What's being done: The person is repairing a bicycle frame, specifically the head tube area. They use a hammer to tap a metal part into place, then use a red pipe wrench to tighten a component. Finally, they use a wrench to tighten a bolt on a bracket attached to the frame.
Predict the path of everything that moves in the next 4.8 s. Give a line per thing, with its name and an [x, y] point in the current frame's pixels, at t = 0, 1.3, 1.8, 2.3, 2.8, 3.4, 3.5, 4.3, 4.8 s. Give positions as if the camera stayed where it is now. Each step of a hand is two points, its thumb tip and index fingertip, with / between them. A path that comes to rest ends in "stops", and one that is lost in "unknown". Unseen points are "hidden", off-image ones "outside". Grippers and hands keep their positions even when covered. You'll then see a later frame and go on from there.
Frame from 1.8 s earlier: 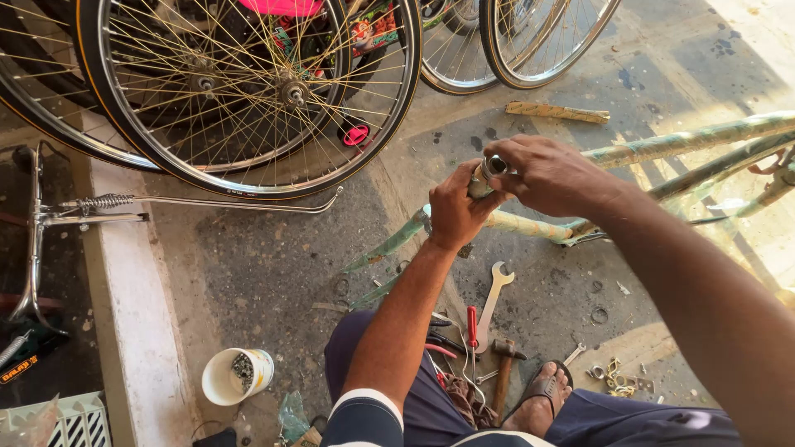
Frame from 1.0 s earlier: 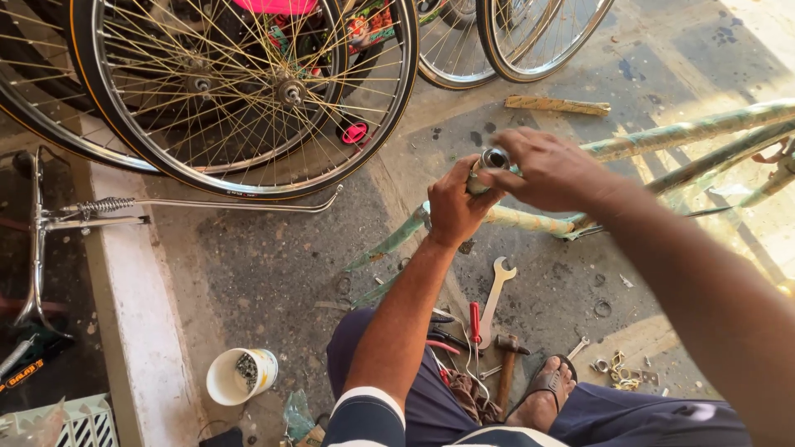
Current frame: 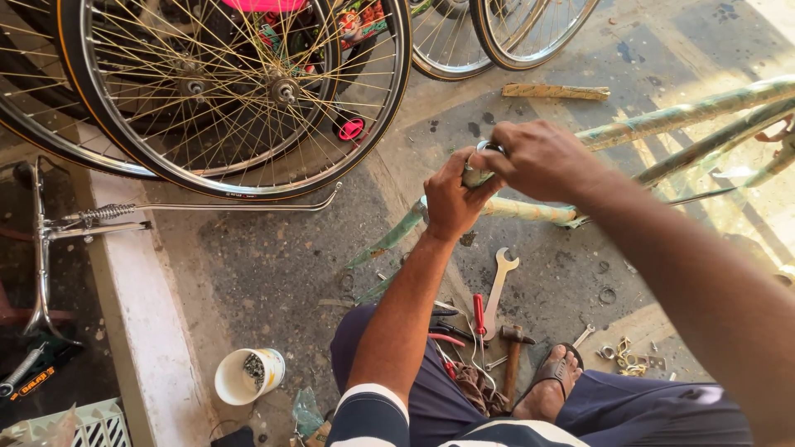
mint green bicycle frame with fork: [646, 124] [619, 133] [617, 132] [613, 133] [628, 132] [654, 127] [656, 127] [647, 130] [645, 130]
right hand: [473, 165]/[500, 162] [460, 167]/[483, 137] [477, 167]/[521, 170] [468, 163]/[510, 162] [476, 168]/[490, 157] [475, 167]/[481, 143] [477, 160]/[518, 166] [475, 168]/[484, 152] [469, 170]/[502, 160]

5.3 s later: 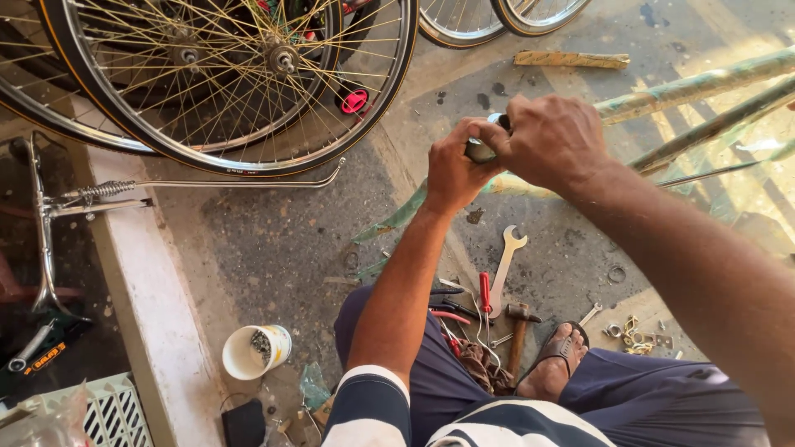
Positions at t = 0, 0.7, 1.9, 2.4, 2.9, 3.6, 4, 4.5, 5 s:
mint green bicycle frame with fork: [652, 98] [682, 90] [622, 122] [546, 177] [552, 179] [509, 173] [567, 135] [628, 95] [646, 96]
silver headset ring nut: [498, 123] [499, 126] [485, 136] hidden hidden [508, 153] [503, 148] [497, 142] [497, 142]
red pipe wrench pliers with black grips: [451, 304] [451, 304] [451, 304] [451, 304] [445, 291] [475, 292] [525, 296] [606, 316] [581, 280]
left hand: [520, 158]/[493, 128] [521, 152]/[493, 125] [516, 139]/[492, 134] unknown
right hand: [490, 142]/[530, 145] [479, 140]/[512, 129] [543, 108]/[555, 118] [540, 189]/[562, 168] [465, 305]/[456, 287] [446, 318]/[428, 308] [547, 324]/[541, 313] [595, 354]/[588, 332] [572, 315]/[569, 302]

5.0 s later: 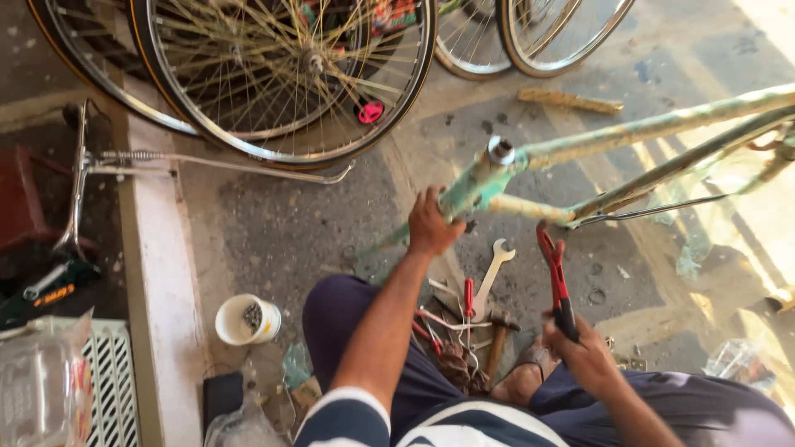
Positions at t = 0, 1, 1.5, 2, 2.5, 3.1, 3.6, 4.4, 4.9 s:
mint green bicycle frame with fork: [634, 130] [652, 138] [644, 143] [607, 146] [624, 139] [609, 148] [638, 137] [636, 138] [627, 139]
silver headset ring nut: [499, 153] [512, 176] [510, 176] [505, 165] [507, 158] [507, 166] [505, 164] stops
red pipe wrench pliers with black grips: [558, 279] [535, 190] [530, 190] [518, 196] [516, 180] [512, 170] [524, 185] [529, 176] [523, 180]
left hand: [459, 218]/[443, 185] [478, 233]/[458, 207] [474, 229]/[456, 204] [475, 223]/[457, 201] [474, 219]/[460, 200] [473, 220]/[457, 201] [472, 219]/[456, 200] stops
right hand: [550, 326]/[548, 315] [576, 223]/[595, 199] [576, 229]/[596, 216] [582, 247]/[612, 235] [579, 232]/[606, 215] [576, 213]/[601, 204] [572, 237]/[597, 226] [569, 235]/[600, 223] [565, 236]/[599, 234]

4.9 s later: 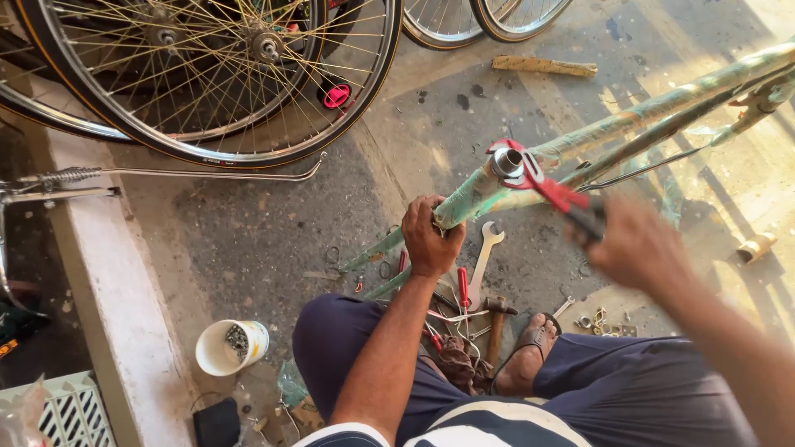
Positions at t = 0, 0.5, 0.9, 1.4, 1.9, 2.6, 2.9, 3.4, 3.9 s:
mint green bicycle frame with fork: [634, 118] [629, 117] [629, 109] [636, 87] [528, 158] [624, 187] [613, 189] [595, 207] [590, 212]
silver headset ring nut: [507, 163] [507, 161] [506, 148] [484, 128] [500, 111] [511, 245] [513, 242] [509, 267] [508, 275]
red pipe wrench pliers with black grips: [554, 192] [551, 197] [550, 161] [532, 147] [551, 129] [563, 240] [559, 269] [553, 277] [554, 278]
left hand: [462, 216]/[443, 201] [460, 214]/[440, 199] [459, 212]/[439, 195] [454, 202]/[427, 181] [443, 242]/[437, 185] [457, 296]/[464, 251] [460, 297]/[462, 255] [456, 301]/[454, 261] [454, 303]/[449, 264]
right hand: [570, 227]/[603, 221] [568, 233]/[600, 221] [568, 194]/[590, 164] [562, 176]/[574, 162] [583, 167]/[602, 149] [594, 258]/[612, 230] [586, 315]/[612, 301] [597, 313]/[610, 293] [592, 298]/[610, 271]

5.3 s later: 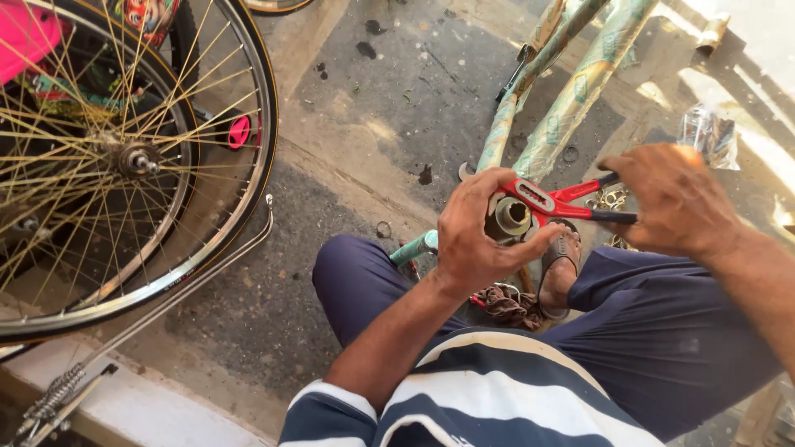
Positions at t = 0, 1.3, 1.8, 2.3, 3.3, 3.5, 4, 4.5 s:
mint green bicycle frame with fork: [578, 93] [556, 84] [555, 95] [555, 92] [549, 98] [553, 104] [561, 92] [563, 90]
red pipe wrench pliers with black grips: [562, 202] [568, 225] [572, 233] [572, 237] [572, 235] [572, 218] stops
left hand: [559, 233]/[507, 166] [547, 231]/[488, 151] [547, 233]/[495, 155] [542, 235]/[496, 163] [542, 234]/[492, 167] [553, 245]/[497, 181] stops
right hand: [597, 221]/[610, 168] [603, 263]/[639, 226] [604, 268]/[631, 234] [608, 274]/[638, 242] [613, 274]/[649, 248] [610, 239]/[631, 195] [605, 248]/[626, 195] [608, 248]/[631, 202]

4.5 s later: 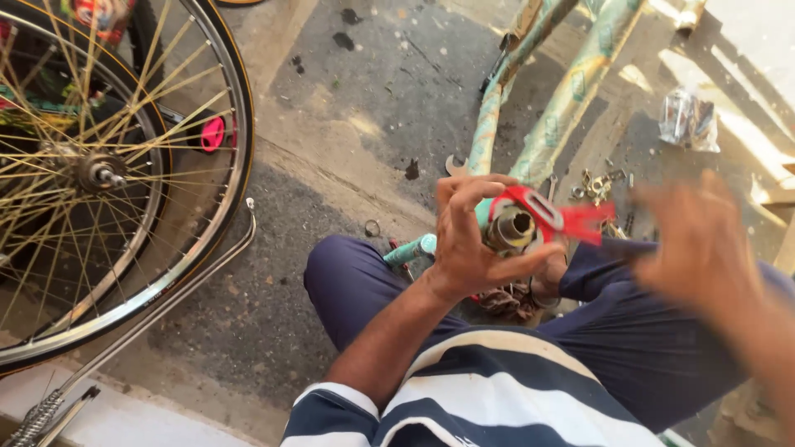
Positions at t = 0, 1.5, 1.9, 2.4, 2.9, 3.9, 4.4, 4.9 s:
mint green bicycle frame with fork: [571, 96] [565, 105] [550, 96] [556, 107] [556, 109] [563, 111] [561, 94] [555, 84]
silver headset ring nut: [515, 226] [526, 231] [518, 215] [517, 224] [519, 228] [524, 231] [530, 218] [515, 213]
red pipe wrench pliers with black grips: [571, 220] [583, 241] [575, 235] [575, 234] [571, 215] [574, 203] [573, 190] [572, 210]
left hand: [558, 249]/[504, 188] [556, 257]/[502, 193] [547, 244]/[493, 184] [549, 247]/[495, 195] [551, 243]/[492, 201] [563, 250]/[500, 207] [563, 235]/[499, 185] [551, 236]/[492, 178]
right hand: [607, 249]/[629, 204] [619, 263]/[646, 223] [612, 271]/[639, 239] [614, 269]/[645, 239] [613, 235]/[636, 200] [609, 206]/[624, 153] [607, 186]/[623, 140] [618, 228]/[635, 189]

